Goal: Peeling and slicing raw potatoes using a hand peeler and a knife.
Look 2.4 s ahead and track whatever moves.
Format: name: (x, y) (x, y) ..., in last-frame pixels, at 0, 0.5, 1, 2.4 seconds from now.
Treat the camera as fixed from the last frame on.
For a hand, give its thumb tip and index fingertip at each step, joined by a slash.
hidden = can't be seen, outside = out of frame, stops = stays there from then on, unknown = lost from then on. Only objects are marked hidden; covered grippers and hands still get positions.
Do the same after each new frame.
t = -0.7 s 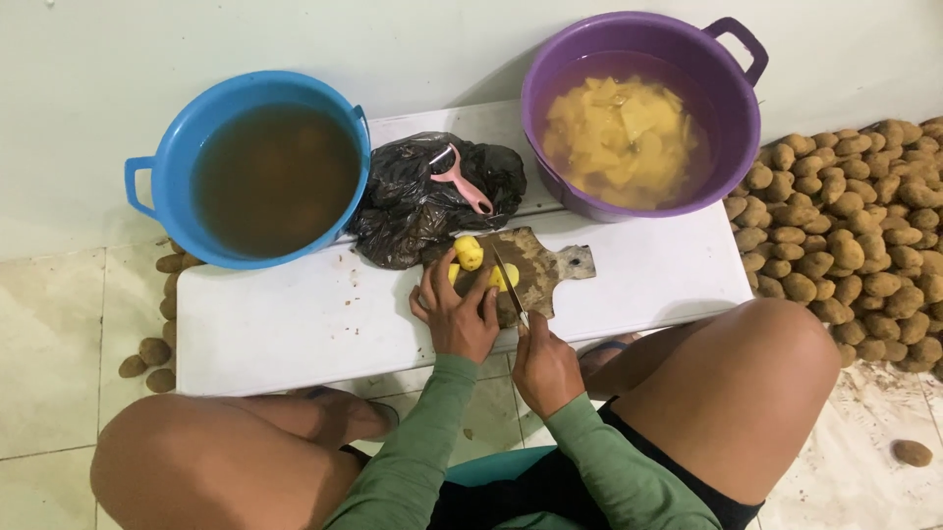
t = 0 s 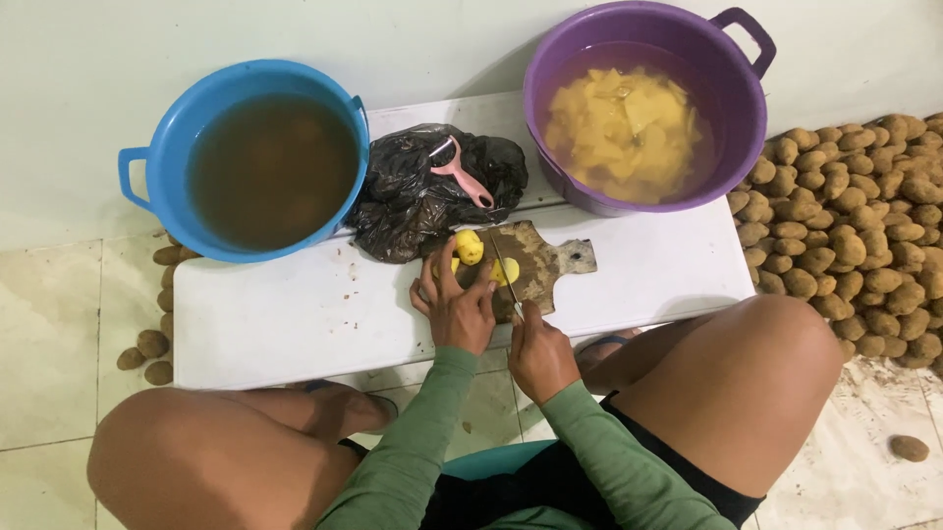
right hand: (516, 321)/(522, 306) (511, 317)/(520, 309) (538, 337)/(542, 329) (522, 340)/(530, 330)

